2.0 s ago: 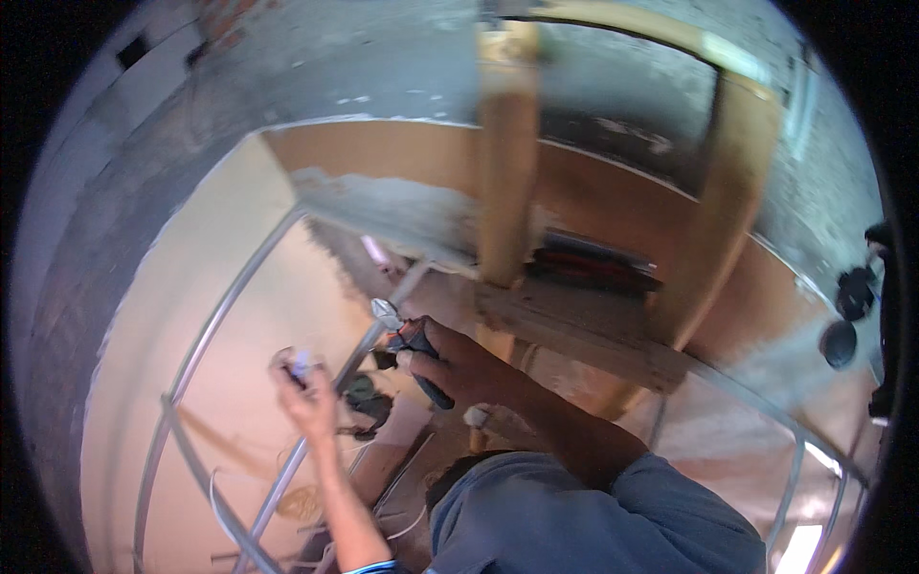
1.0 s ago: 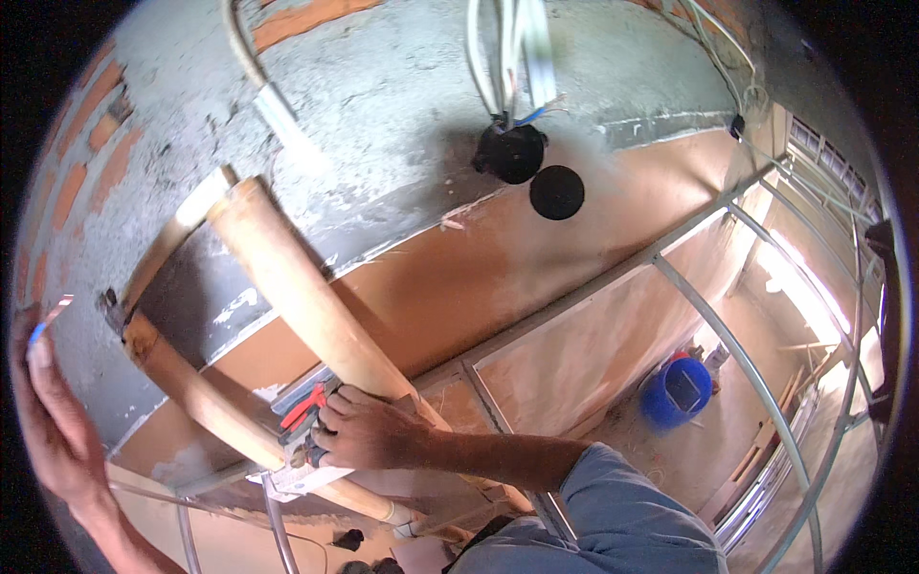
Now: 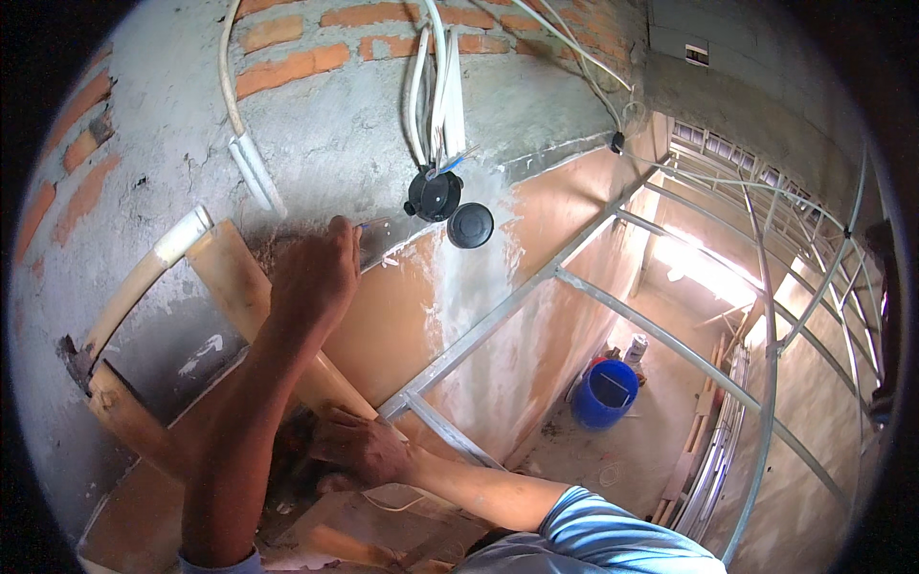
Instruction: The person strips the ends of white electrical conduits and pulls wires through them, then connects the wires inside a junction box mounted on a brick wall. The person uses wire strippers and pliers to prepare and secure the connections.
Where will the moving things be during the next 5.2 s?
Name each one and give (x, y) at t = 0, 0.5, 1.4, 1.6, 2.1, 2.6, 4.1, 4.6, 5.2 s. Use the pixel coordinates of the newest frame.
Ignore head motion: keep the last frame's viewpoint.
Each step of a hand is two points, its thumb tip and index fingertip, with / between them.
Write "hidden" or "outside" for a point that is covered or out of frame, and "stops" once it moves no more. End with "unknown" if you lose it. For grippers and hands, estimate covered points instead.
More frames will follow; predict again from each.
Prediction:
dark-handled pliers: (304, 476) (306, 479) (329, 465) (329, 465) (329, 465) (329, 465) hidden hidden hidden
loose white cable with stripped end: (356, 232) (391, 215) (410, 212) (378, 256) (282, 415) (387, 222) (423, 219) (435, 224) (382, 259)
round black junction box with lid: (434, 195) (434, 195) (433, 192) (447, 177) (451, 178) (434, 195) stops
left hand: (355, 234)/(338, 242) (384, 215)/(370, 221) (418, 216)/(405, 208) (431, 211)/(418, 193) (405, 320)/(383, 283) (359, 272)/(356, 252) (421, 221)/(416, 213) (433, 241)/(428, 239) (415, 137)/(406, 130)
right hand: (321, 488)/(314, 456) (323, 474)/(320, 449) (445, 217)/(438, 202) (447, 205)/(438, 196) (456, 200)/(447, 185) (455, 201)/(454, 197) (441, 237)/(436, 225) (454, 254)/(443, 237) (478, 135)/(482, 116)

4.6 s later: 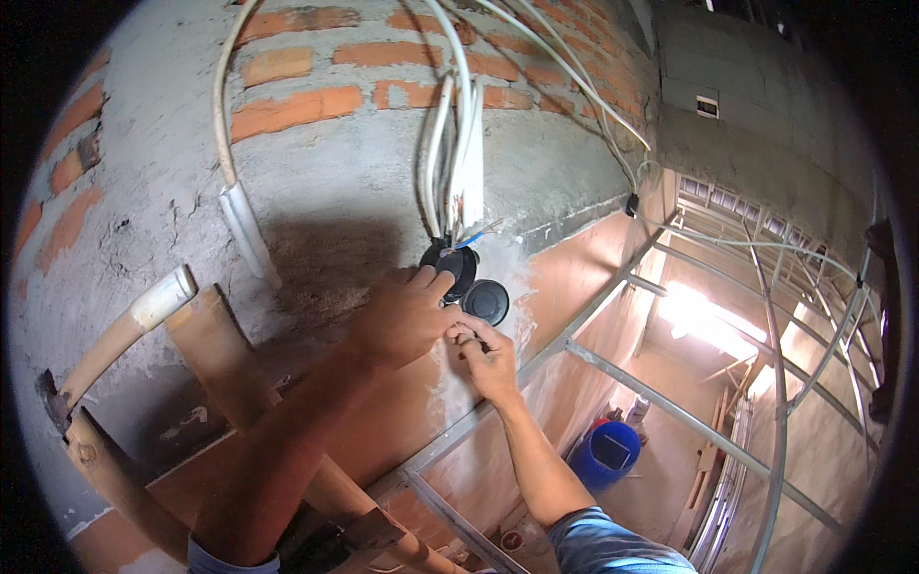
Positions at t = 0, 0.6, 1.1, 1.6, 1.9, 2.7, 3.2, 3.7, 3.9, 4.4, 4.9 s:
loose white cable with stripped end: (448, 307) (388, 341) stops
long arching white cable: (465, 100) (465, 100) (474, 90) (467, 95) (467, 95) (467, 95) (467, 95) (464, 84) (534, 79) (522, 89) (525, 96)
short looped white cable: (432, 158) (440, 144) (404, 133) (416, 122) (413, 128) (412, 122) (411, 122) (408, 125) (407, 124) (418, 125) (419, 131)
short looped white cable: hidden (456, 144) (456, 144) (456, 144) (457, 149) (471, 141) (495, 131) (485, 137) stops
left hand: (445, 323)/(438, 320) (431, 202)/(421, 193) (409, 192)/(404, 193) (419, 191)/(412, 166) (433, 195)/(434, 190) (435, 196)/(430, 193) (431, 200)/(426, 195) (436, 197)/(423, 200) (434, 197)/(421, 198) (438, 196)/(428, 178) (424, 189)/(407, 171)
right hand: (465, 334)/(455, 314) (500, 205)/(506, 183) (468, 119)/(466, 136) (482, 184)/(477, 174) (452, 232)/(470, 228) (508, 192)/(496, 186) (478, 161)/(469, 169) (458, 46)/(443, 67) (533, 52)/(514, 74) (526, 63)/(500, 88) (485, 155)/(482, 158)

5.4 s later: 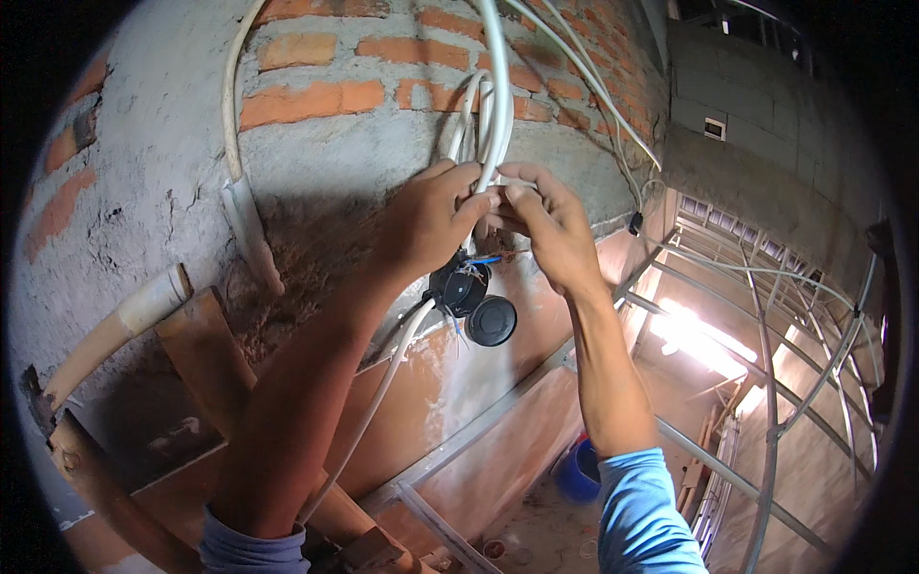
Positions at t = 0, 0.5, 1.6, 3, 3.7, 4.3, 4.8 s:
long arching white cable: (501, 100) (501, 110) (500, 119) (518, 100) stops
short looped white cable: (461, 132) (454, 138) (437, 133) (454, 153) (433, 145) (454, 145) (427, 137)
short looped white cable: (487, 136) (505, 145) (507, 155) (497, 146) stops
left hand: (484, 197)/(480, 181) (494, 195)/(466, 195) (474, 207)/(451, 210) (456, 210)/(451, 213) (440, 192)/(442, 196) (446, 199)/(435, 198) (434, 193)/(429, 193)
right hand: (503, 199)/(496, 176) (477, 277)/(475, 263) (525, 230)/(518, 219) (489, 252)/(494, 239) (509, 284)/(504, 267) (498, 249)/(496, 246) (505, 263)/(503, 249)

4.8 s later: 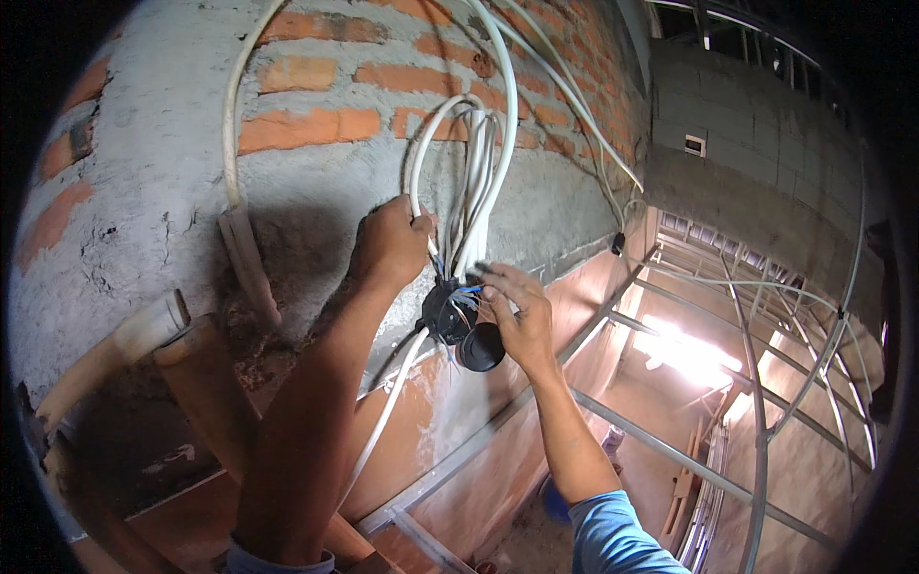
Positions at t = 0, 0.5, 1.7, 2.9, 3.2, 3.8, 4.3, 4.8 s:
round black junction box with lid: (449, 311) (449, 311) (449, 311) (449, 311) (449, 311) (448, 312) (431, 307) (430, 304)
long arching white cable: (511, 129) (511, 129) (511, 129) (507, 158) (507, 160) (495, 172) stops
short looped white cable: (418, 165) (436, 185) (444, 185) (441, 191) (442, 188) (453, 183) (453, 176) (456, 165)
left hand: (424, 221)/(419, 221) (435, 237)/(431, 237) (442, 252)/(430, 247) (442, 259)/(434, 252) (442, 257)/(431, 256) (445, 249)/(437, 255) (430, 249)/(429, 251) (425, 248)/(422, 251)
right hand: (494, 290)/(492, 277) (503, 278)/(501, 267) (488, 305)/(493, 305) (461, 229)/(467, 238) (464, 226)/(475, 235) (471, 311)/(494, 313) (447, 318)/(449, 307) (459, 310)/(448, 307)

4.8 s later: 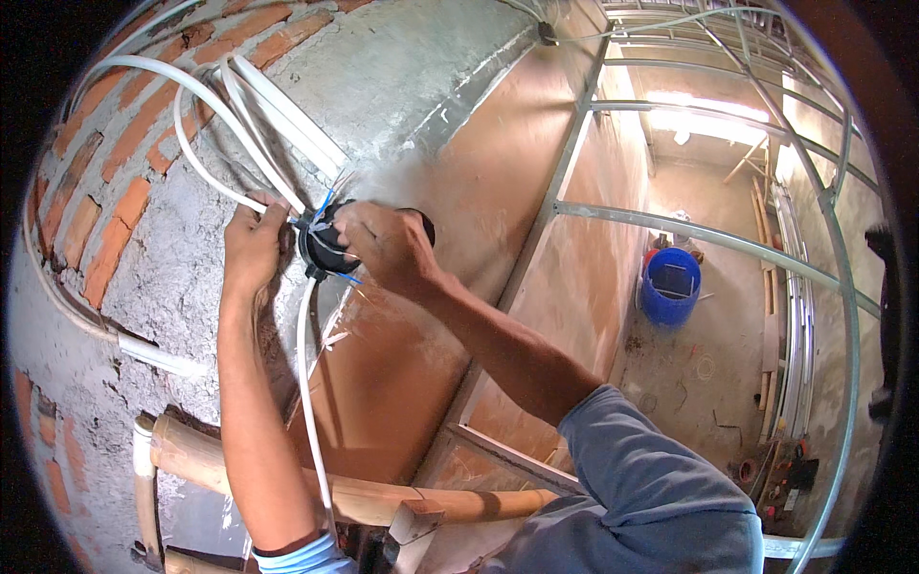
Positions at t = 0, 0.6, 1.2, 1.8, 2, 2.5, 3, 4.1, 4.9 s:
round black junction box with lid: (329, 240) (336, 240) (340, 236) (341, 237) (341, 237) (342, 243) (337, 239) (348, 237) (336, 240)
long arching white cable: (230, 118) (230, 118) (230, 119) (218, 123) (227, 107) (221, 94) (197, 122) (205, 11) (234, 17)
short looped white cable: (191, 155) (189, 168) (185, 181) (180, 203) (181, 199) (144, 217) (144, 217) (144, 217) (167, 183)
left hand: (282, 201)/(283, 205) (283, 204)/(283, 204) (295, 205)/(298, 199) (291, 195)/(300, 193) (288, 193)/(287, 192) (299, 156)/(285, 178) (264, 160)/(268, 186) (333, 205)/(269, 170) (284, 193)/(280, 185)
right hand: (347, 228)/(342, 231) (360, 172)/(349, 156) (271, 170)/(290, 153) (274, 173)/(280, 148) (280, 170)/(285, 153) (356, 224)/(345, 220) (375, 246)/(367, 251) unknown

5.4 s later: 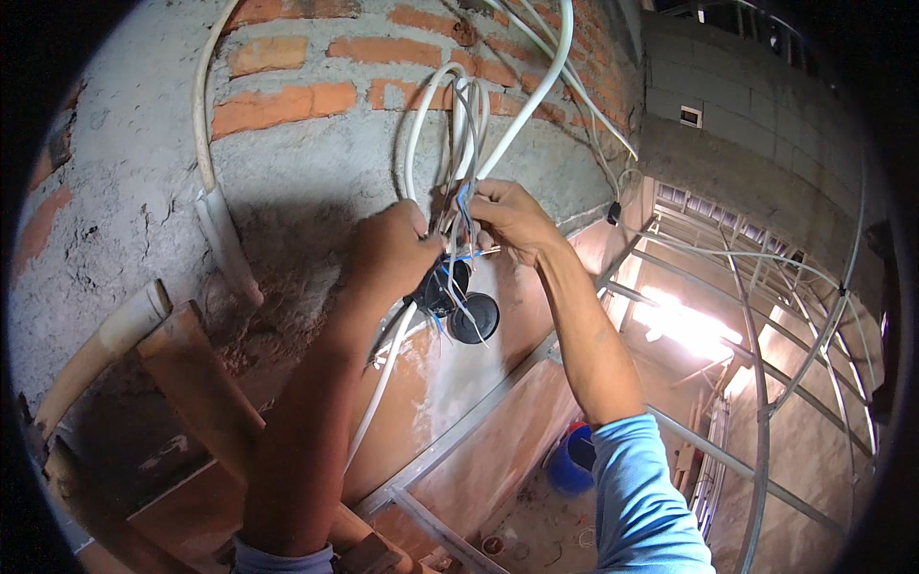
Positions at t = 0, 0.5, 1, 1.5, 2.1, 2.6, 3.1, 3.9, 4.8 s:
long arching white cable: (546, 86) (545, 90) (538, 98) (540, 87) (540, 87) (519, 86) (519, 93) (519, 92) (531, 88)
short looped white cable: (415, 136) (422, 147) (425, 142) (434, 149) (439, 142) (439, 142) (439, 142) (439, 142) (448, 109)
short looped white cable: (471, 143) (477, 138) (478, 136) (534, 112) (554, 151) (564, 149) (547, 148) (558, 146) (527, 146)
left hand: (436, 240)/(415, 229) (464, 258)/(421, 256) (447, 257)/(420, 253) (442, 265)/(417, 247) (433, 215)/(426, 185) (500, 230)/(500, 237) (519, 233)/(515, 227) (464, 249)/(476, 247) (481, 158)/(479, 161)
right hand: (455, 205)/(448, 203) (449, 196)/(453, 204) (445, 187)/(450, 194) (523, 135)/(519, 131) (529, 223)/(527, 225) (545, 226)/(534, 223) (522, 246)/(511, 241) (568, 244)/(564, 236) (485, 180)/(473, 192)

